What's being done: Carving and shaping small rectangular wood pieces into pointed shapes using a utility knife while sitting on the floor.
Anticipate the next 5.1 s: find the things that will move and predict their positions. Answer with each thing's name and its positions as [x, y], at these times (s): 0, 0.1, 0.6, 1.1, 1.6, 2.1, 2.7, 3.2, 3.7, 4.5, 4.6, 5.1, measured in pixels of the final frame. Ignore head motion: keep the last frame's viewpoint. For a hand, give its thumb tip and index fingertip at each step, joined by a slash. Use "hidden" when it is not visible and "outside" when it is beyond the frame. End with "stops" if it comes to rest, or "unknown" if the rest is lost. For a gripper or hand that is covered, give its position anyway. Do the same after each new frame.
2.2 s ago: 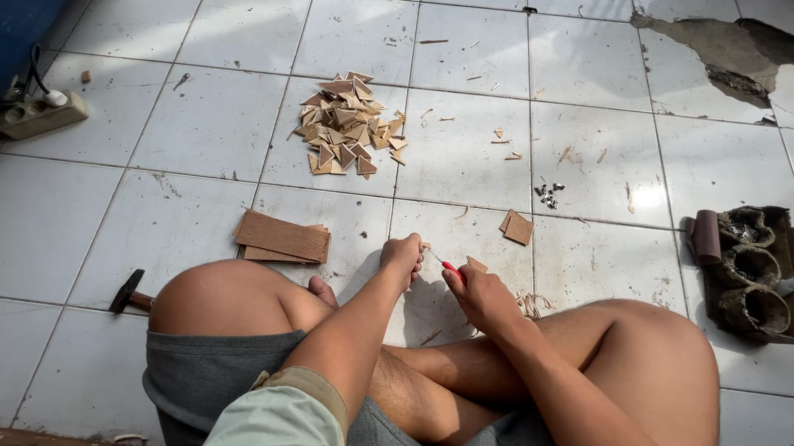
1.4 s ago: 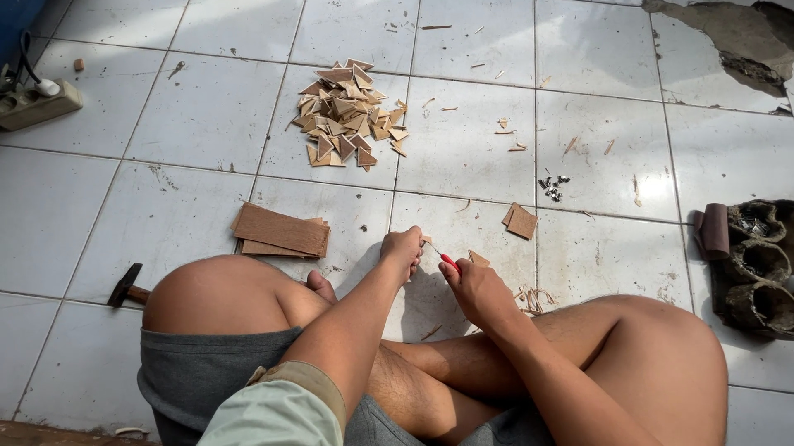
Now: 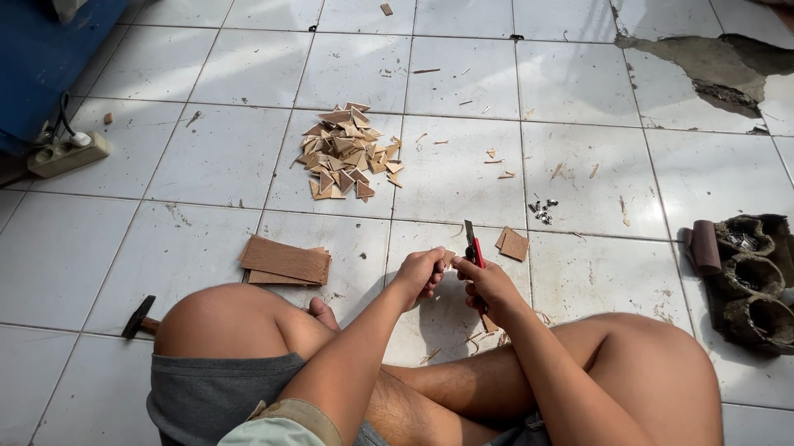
red utility knife: [475, 251] [478, 252] [481, 251] [476, 249] [486, 261] [498, 240] [481, 241] [480, 245] [489, 240] [456, 271] stops
small triangular wood piece: hidden hidden hidden hidden hidden [475, 261] [447, 240] [446, 244] [456, 244] [434, 250] stops
left hand: [441, 252]/[442, 270] [450, 255]/[449, 263] [436, 247]/[440, 261] [455, 252]/[457, 254] [432, 256]/[437, 241] [450, 232]/[459, 254] [442, 237]/[439, 240] [427, 221]/[443, 247] [455, 250]/[449, 251] [425, 247]/[435, 258] stops
right hand: [458, 264]/[461, 273] [462, 264]/[465, 272] [470, 274]/[481, 257] [456, 264]/[464, 271] [477, 290]/[483, 276] [480, 253]/[481, 248] [458, 254]/[464, 245] [458, 259]/[463, 253] [462, 254]/[467, 248] [457, 276]/[469, 297] [456, 278]/[469, 297] [451, 279]/[469, 302]

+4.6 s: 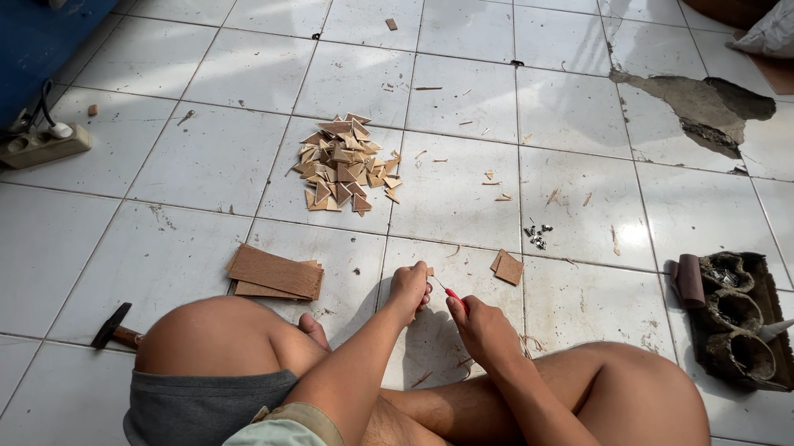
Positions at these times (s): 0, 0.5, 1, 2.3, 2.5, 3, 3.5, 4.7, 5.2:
red utility knife: [452, 295] [449, 296] [443, 290] [497, 287] [485, 278] [467, 280] [462, 286] [476, 267] [472, 269]
small triangular wood piece: [429, 271] [427, 273] [427, 275] [460, 295] [454, 292] [446, 300] [431, 270] [452, 273] [441, 274]
left hand: [420, 266]/[431, 278] [418, 270]/[429, 279] [421, 271]/[424, 281] [458, 291]/[457, 294] [450, 284]/[446, 288] [447, 298]/[440, 302] [426, 267]/[422, 267] [455, 269]/[455, 270] [442, 270]/[439, 273]
right hand: [451, 301]/[463, 320] [447, 302]/[463, 326] [443, 294]/[452, 312] [469, 289]/[475, 296] [466, 285]/[467, 297] [460, 290]/[464, 301] [451, 313]/[454, 310] [466, 281]/[461, 286] [456, 285]/[453, 288]

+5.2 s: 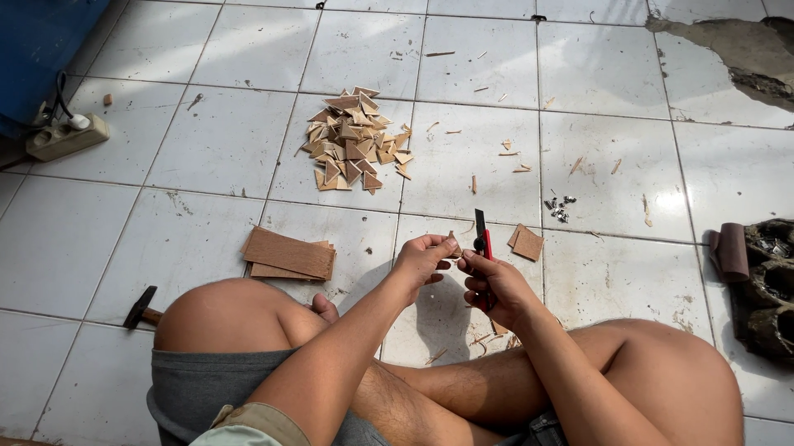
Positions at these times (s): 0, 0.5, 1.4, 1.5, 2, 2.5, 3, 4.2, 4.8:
red utility knife: [484, 240] [480, 241] [475, 251] [480, 245] [479, 251] [473, 252] [470, 277] [458, 285] [457, 284]
small triangular wood piece: [453, 247] [451, 246] [432, 243] [443, 249] [451, 257] [452, 253] [433, 267] stops
left hand: [454, 242]/[451, 245] [456, 251]/[449, 248] [438, 260]/[438, 257] [443, 263]/[445, 262] [449, 264]/[449, 267] [453, 252]/[457, 267] [427, 263]/[437, 275] stops
right hand: [467, 257]/[465, 260] [466, 257]/[462, 262] [469, 269]/[464, 283] [473, 264]/[467, 273] [464, 262]/[465, 266] [458, 258]/[457, 272] [466, 281]/[469, 284] [458, 290]/[468, 305] [456, 289]/[465, 305]

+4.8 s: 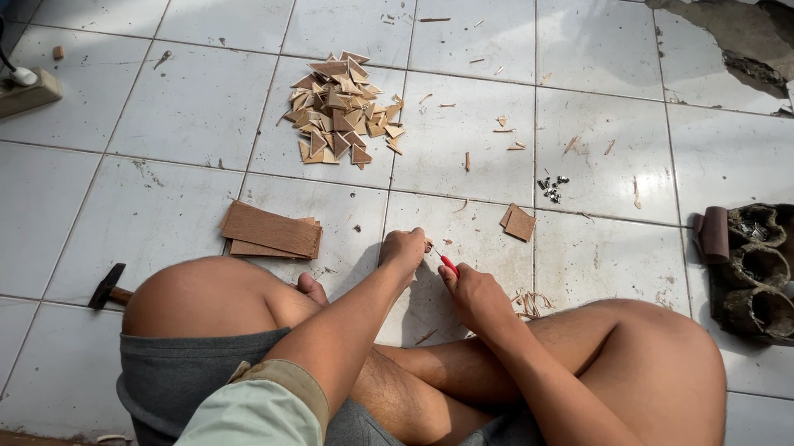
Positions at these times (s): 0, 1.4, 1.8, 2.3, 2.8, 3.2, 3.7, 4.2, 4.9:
red utility knife: [448, 264] [449, 264] [448, 266] [448, 275] [520, 220] [499, 256] [525, 228] [550, 214] [519, 227]
small triangular wood piece: [427, 243] [427, 245] [428, 244] [425, 242] [398, 174] hidden hidden hidden hidden
small square wood piece: [520, 224] [520, 224] [520, 224] [520, 224] [520, 224] [520, 224] [517, 221] [521, 218] [499, 229]
left hand: [419, 238]/[428, 251] [420, 238]/[430, 253] [422, 238]/[429, 254] [415, 238]/[425, 256] [384, 186]/[401, 189] [431, 206]/[432, 202] [453, 243]/[441, 216] [468, 217]/[451, 185] [464, 272]/[456, 259]
right hand: [447, 268]/[455, 285] [449, 268]/[455, 292] [445, 266]/[452, 291] [447, 279]/[458, 303] [520, 223]/[516, 244] [489, 287]/[508, 274] [515, 254]/[523, 239] [525, 237]/[548, 217] [487, 249]/[512, 228]

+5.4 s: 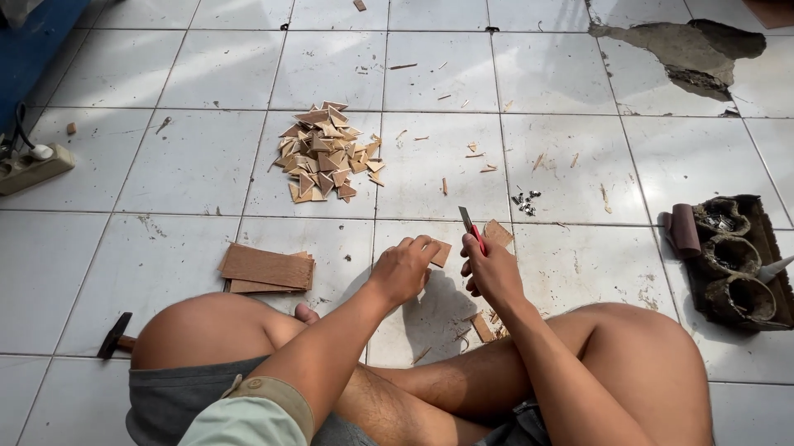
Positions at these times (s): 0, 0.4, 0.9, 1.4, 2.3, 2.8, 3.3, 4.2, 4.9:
red utility knife: [476, 237] [447, 251] [445, 250] [461, 290] [459, 256] [447, 259] [446, 257] [463, 293] [458, 269]
small square wood piece: [438, 253] [441, 249] [443, 248] [437, 256] [440, 256] [442, 254] [443, 254] [434, 257] [438, 282]
left hand: [426, 266]/[436, 248] [428, 254]/[429, 258] [431, 255]/[427, 255] [428, 262]/[422, 259] [428, 268]/[429, 262] [430, 267]/[427, 266] [430, 265]/[427, 263] [425, 266]/[424, 262] [425, 285]/[424, 289]
right hand: [466, 239]/[463, 257] [446, 255]/[453, 271] [445, 254]/[455, 273] [458, 297]/[478, 314] [456, 260]/[458, 278] [447, 263]/[457, 279] [445, 259]/[455, 277] [459, 300]/[478, 317] [438, 290]/[448, 297]

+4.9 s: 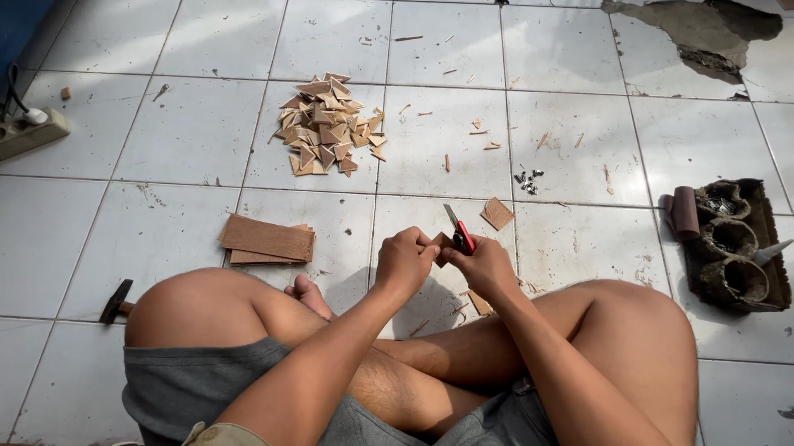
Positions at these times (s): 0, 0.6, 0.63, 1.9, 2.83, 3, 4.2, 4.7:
red utility knife: [462, 234] [477, 213] [475, 214] [437, 256] [430, 254] [431, 249] [441, 249] [438, 254]
small square wood piece: [442, 248] [437, 229] [436, 229] [410, 240] [410, 240] [413, 237] stops
left hand: [429, 249]/[428, 254] [436, 228]/[440, 228] [435, 229]/[441, 226] [401, 235]/[410, 247] [407, 242]/[411, 249] [410, 243]/[413, 250] [406, 230]/[410, 241] [407, 231]/[414, 247]
right hand: [442, 254]/[451, 261] [454, 223]/[459, 225] [454, 224]/[458, 226] [438, 257]/[449, 273] [429, 259]/[441, 272] [429, 252]/[444, 270] [438, 248]/[446, 262] [435, 257]/[445, 270]

